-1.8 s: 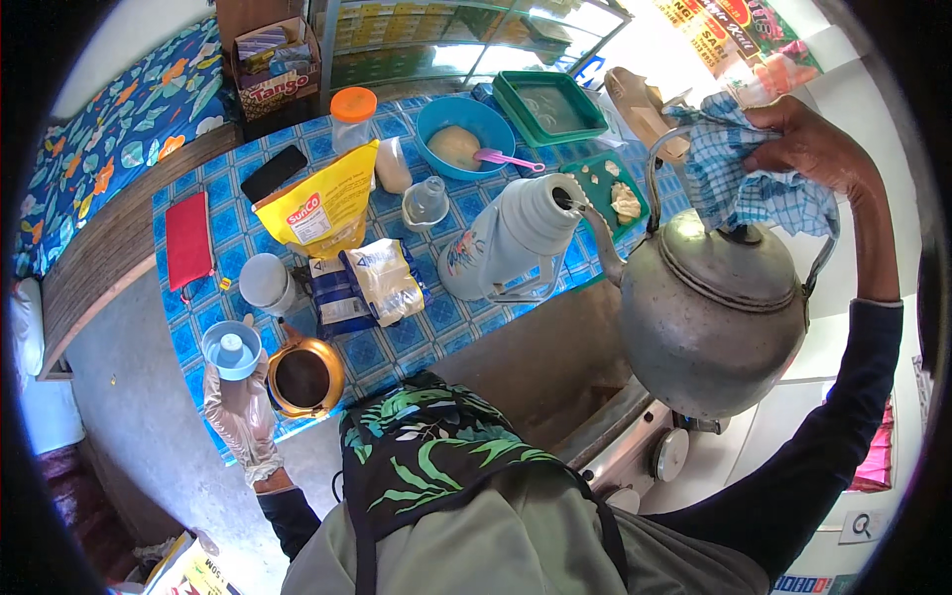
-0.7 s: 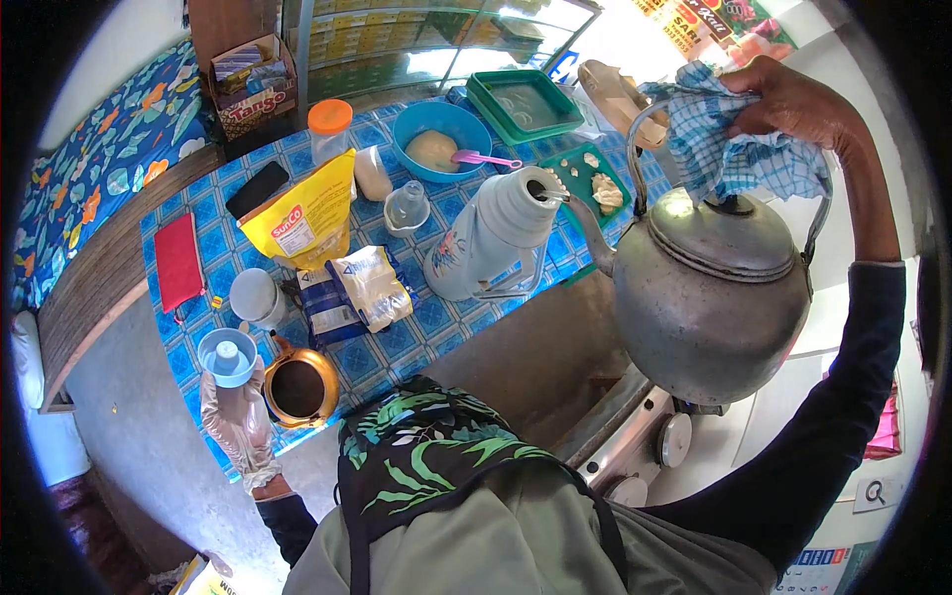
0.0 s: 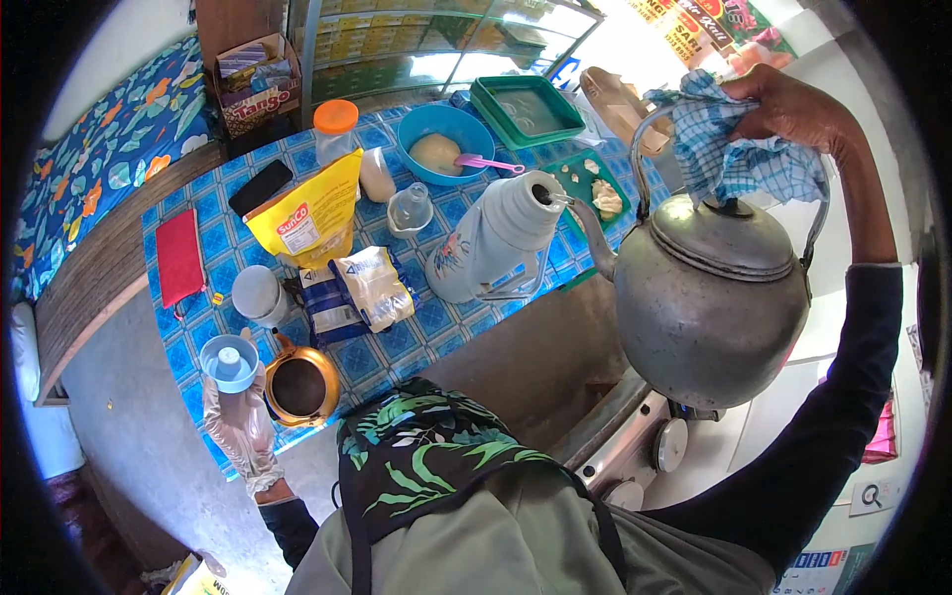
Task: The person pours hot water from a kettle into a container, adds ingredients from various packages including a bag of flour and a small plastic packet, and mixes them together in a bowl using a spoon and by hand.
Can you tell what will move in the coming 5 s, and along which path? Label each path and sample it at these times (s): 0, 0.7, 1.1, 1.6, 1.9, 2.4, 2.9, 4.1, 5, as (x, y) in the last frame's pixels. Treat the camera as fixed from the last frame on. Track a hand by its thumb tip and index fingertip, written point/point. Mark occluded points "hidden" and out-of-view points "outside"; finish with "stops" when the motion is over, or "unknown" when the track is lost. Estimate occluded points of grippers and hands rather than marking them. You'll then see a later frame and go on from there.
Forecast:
large silver kettle: (711, 295) (714, 288) (714, 286) (712, 284) (713, 281) (719, 280) (714, 278) (714, 269) (715, 265)
blue checkered cloth: (729, 144) (726, 138) (726, 136) (722, 134) (722, 133) (725, 131) (718, 126) (712, 120) (711, 118)
right hand: (736, 137)/(727, 98) (736, 133)/(723, 90) (733, 130)/(721, 89) (733, 132)/(718, 88) (728, 127)/(721, 87) (731, 128)/(720, 81) (726, 121)/(715, 76) (721, 116)/(706, 74) (723, 115)/(701, 73)

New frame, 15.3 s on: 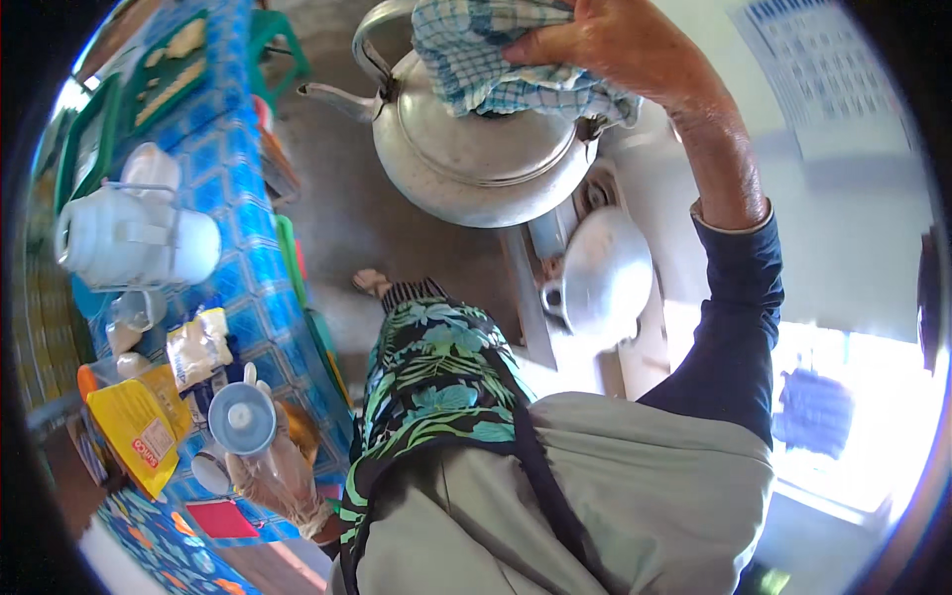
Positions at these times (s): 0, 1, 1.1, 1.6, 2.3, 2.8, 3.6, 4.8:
large silver kettle: (479, 141) (622, 421) (595, 406) (565, 373) (563, 372) (564, 370) hidden hidden
blue checkered cloth: (498, 62) (655, 406) (634, 396) (577, 369) (583, 363) (580, 399) (327, 252) (222, 200)
light blue thermos cap: (241, 418) (425, 420) (456, 425) (521, 405) (509, 416) (502, 431) (348, 499) (82, 194)
left hand: (231, 454)/(228, 417) (407, 434)/(407, 400) (445, 441)/(438, 411) (519, 415)/(507, 397) (507, 423)/(498, 409) (495, 437)/(487, 415) (347, 517)/(325, 483) (114, 329)/(119, 286)
right hand: (511, 69)/(488, 19) (635, 411)/(636, 407) (608, 398)/(609, 398) (573, 369)/(574, 372) (576, 358)/(574, 359) (559, 368)/(559, 371) (329, 231)/(326, 221) (92, 218)/(63, 150)

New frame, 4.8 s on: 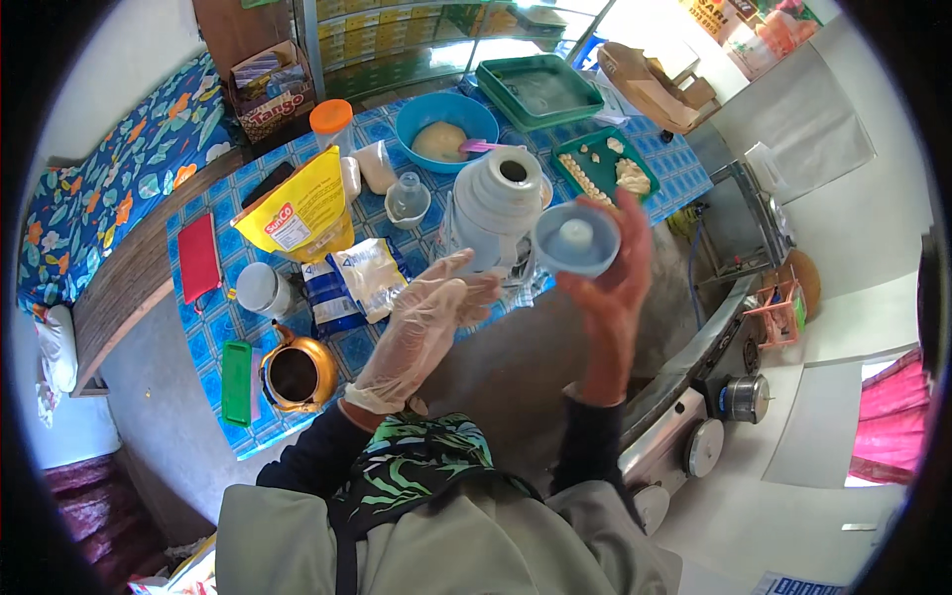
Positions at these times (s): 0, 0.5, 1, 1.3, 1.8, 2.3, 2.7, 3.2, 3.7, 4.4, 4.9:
light blue thermos cap: (576, 239) (509, 175) (503, 175) (507, 170) stops
left hand: (452, 282)/(476, 259) (261, 318)/(283, 299) (225, 345)/(244, 325) (222, 357)/(237, 336) (219, 372)/(237, 349) (219, 376)/(235, 352) (220, 373)/(237, 351) (215, 381)/(229, 359) (228, 395)/(237, 383) (241, 373)/(243, 366) (250, 332)/(256, 323)
right hand: (560, 272)/(613, 189) (536, 198)/(495, 161) (515, 196)/(498, 133) (500, 187)/(516, 145) (550, 187)/(495, 177) (516, 201)/(507, 142) (554, 207)/(496, 175) (553, 196)/(524, 137) (524, 193)/(515, 145) (533, 172)/(558, 139) (533, 276)/(554, 253)

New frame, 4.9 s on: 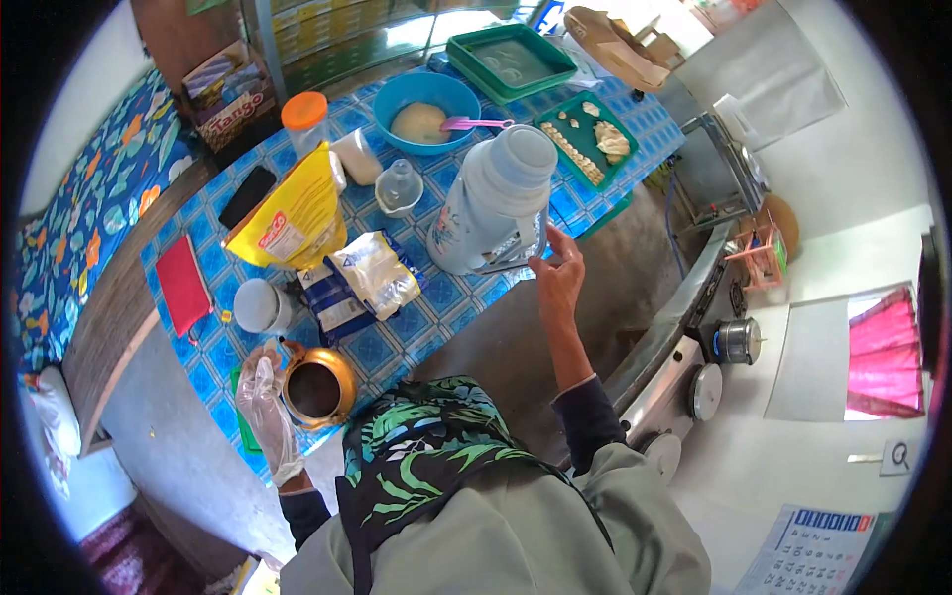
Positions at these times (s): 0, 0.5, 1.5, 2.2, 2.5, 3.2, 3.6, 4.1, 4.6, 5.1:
light blue thermos cap: (525, 155) (525, 155) (565, 421) outside outside (251, 581) (243, 572) (259, 568) (261, 576) (260, 579)
light blue floral thermos: (486, 208) (484, 209) (526, 446) outside outside (249, 569) (245, 566) (262, 564) (266, 570) (266, 573)
left hand: (261, 359)/(262, 348) (255, 365)/(260, 352) (222, 470)/(226, 451) (235, 513)/(253, 497) (221, 552)/(230, 534) (134, 478)/(139, 467) (143, 475)/(143, 472) (140, 488)/(141, 482) (145, 497)/(143, 489) (157, 502)/(154, 496)
right hand: (537, 250)/(555, 224) (583, 223)/(595, 192) (592, 408)/(605, 395) outside outside (247, 589)/(247, 588) (231, 576)/(232, 577) (241, 567)/(243, 568) (246, 576)/(253, 579) (265, 593)/(269, 594)

